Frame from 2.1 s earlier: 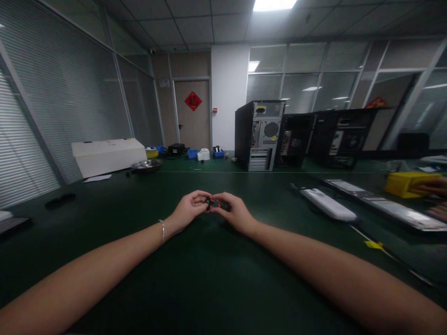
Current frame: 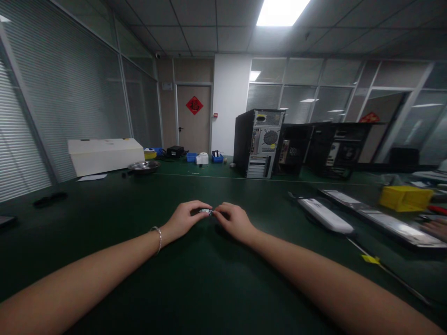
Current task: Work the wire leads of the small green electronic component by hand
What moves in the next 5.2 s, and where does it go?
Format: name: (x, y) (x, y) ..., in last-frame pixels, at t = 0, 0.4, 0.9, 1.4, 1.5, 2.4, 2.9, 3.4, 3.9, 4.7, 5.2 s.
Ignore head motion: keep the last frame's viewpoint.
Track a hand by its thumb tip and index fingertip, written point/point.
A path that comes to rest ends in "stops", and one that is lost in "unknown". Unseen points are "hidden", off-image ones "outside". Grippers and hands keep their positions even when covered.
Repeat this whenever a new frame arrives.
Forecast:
small green and black electronic component: (207, 211) (207, 211) (207, 212) (205, 208) (205, 206) (205, 208) (206, 208) (205, 212) (205, 217) (207, 236) (205, 210)
small dark-handled screwdriver: (219, 213) (219, 213) (220, 213) (217, 211) (217, 211) (217, 211) (217, 211) (217, 214) (218, 215) (216, 227) (219, 214)
right hand: (216, 213)/(214, 216) (216, 214)/(213, 216) (215, 214)/(213, 217) (215, 213)/(213, 216) (216, 212)/(213, 216) (216, 211)/(215, 217) (215, 212)/(216, 219) (215, 215)/(215, 220) (214, 214)/(214, 221) (215, 239)/(207, 235) (214, 220)/(210, 216)

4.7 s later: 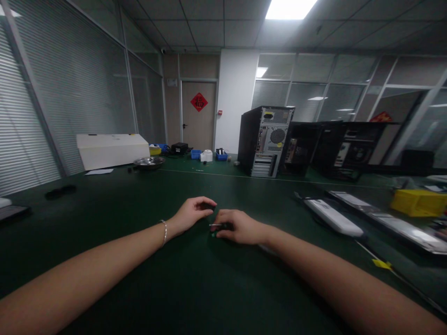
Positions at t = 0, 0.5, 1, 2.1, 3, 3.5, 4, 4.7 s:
small green and black electronic component: (213, 234) (211, 208) stops
small dark-handled screwdriver: (223, 225) (226, 213) (230, 206) (231, 210) (228, 214) (227, 215) (228, 213) (227, 211)
left hand: (213, 213)/(217, 205) (215, 214)/(214, 204) (216, 214)/(214, 207) (216, 210)/(221, 206) (219, 214)/(225, 211) (219, 214)/(224, 211) (217, 208)/(222, 212) (217, 212)/(221, 204)
right hand: (221, 237)/(213, 233) (220, 218)/(216, 214) (221, 211)/(219, 204) (221, 212)/(220, 204) (220, 217)/(217, 210) (220, 219)/(215, 208) (220, 216)/(217, 205) (222, 211)/(222, 218)

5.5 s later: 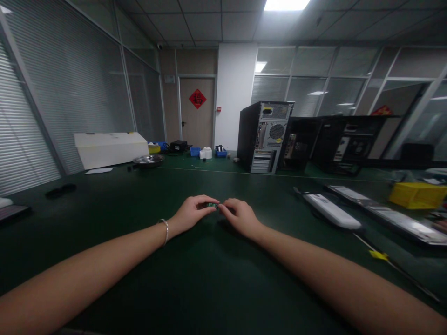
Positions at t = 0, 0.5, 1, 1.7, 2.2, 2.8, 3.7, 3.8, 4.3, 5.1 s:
small green and black electronic component: (212, 205) (211, 206) (205, 199) (210, 203) (211, 206) (211, 206) (211, 207) (212, 207) (210, 208) (212, 211)
left hand: (215, 209)/(220, 204) (214, 211)/(220, 205) (212, 204)/(214, 196) (213, 205)/(219, 198) (214, 209)/(221, 205) (214, 209)/(221, 206) (214, 210)/(220, 206) (214, 210)/(221, 206) (213, 211)/(216, 205) (214, 216)/(217, 209)

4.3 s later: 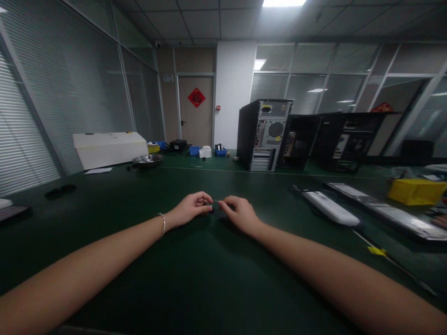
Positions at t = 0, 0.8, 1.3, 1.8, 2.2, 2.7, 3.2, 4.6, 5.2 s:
left hand: (212, 209)/(215, 203) (213, 214)/(216, 207) (216, 219)/(216, 209) (212, 213)/(216, 203) (214, 214)/(216, 200) (215, 216)/(216, 201) (215, 209)/(218, 200) (217, 212)/(219, 198) (212, 204)/(215, 198)
right hand: (220, 204)/(221, 209) (220, 207)/(220, 210) (226, 214)/(219, 208) (222, 215)/(220, 209) (220, 208)/(218, 202) (220, 210)/(217, 204) (218, 209)/(216, 203) (217, 205)/(216, 200) (220, 204)/(220, 210)

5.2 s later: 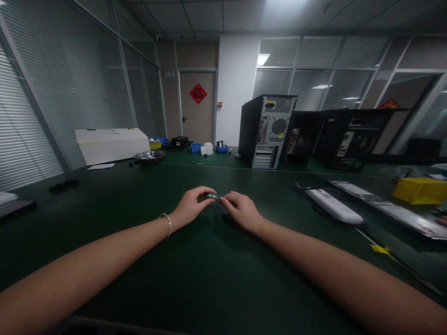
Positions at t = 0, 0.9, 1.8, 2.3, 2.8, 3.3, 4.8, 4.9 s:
small green and black electronic component: (212, 196) (213, 198) (213, 193) (213, 197) (213, 198) (213, 198) (211, 206) (210, 206)
left hand: (214, 200)/(218, 195) (217, 204)/(221, 197) (214, 200)/(216, 192) (213, 198)/(221, 193) (214, 202)/(221, 197) (215, 200)/(219, 193) (201, 204)/(216, 209) (201, 204)/(215, 209)
right hand: (223, 200)/(222, 206) (222, 202)/(221, 209) (223, 201)/(222, 204) (224, 201)/(222, 204) (224, 202)/(220, 205) (223, 201)/(221, 204) (223, 211)/(219, 212) (223, 211)/(219, 213)

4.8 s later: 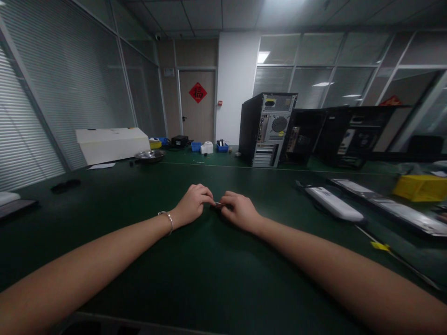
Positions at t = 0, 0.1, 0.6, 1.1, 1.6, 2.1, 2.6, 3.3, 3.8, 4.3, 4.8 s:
small green and black electronic component: (211, 204) (211, 204) (211, 204) (213, 206) (214, 200) (214, 199) (212, 196) stops
small dark-handled screwdriver: (221, 205) (221, 205) (221, 206) (221, 201) (224, 200) (225, 200) (224, 196) (221, 200) stops
left hand: (201, 202)/(216, 207) (201, 203)/(216, 208) (207, 206)/(217, 208) (218, 213)/(221, 206) (215, 203)/(220, 199) (215, 203)/(220, 199) (215, 200)/(217, 196) (216, 204)/(219, 196) (212, 199)/(215, 191) (215, 199)/(218, 188) (214, 200)/(213, 193)
right hand: (223, 209)/(219, 210) (223, 209)/(219, 211) (224, 210)/(220, 212) (222, 200)/(224, 206) (222, 199)/(226, 207) (222, 200)/(226, 207) (223, 198)/(226, 206) (222, 201)/(221, 206) (221, 203)/(221, 208) (219, 206)/(218, 209) (222, 202)/(222, 206)

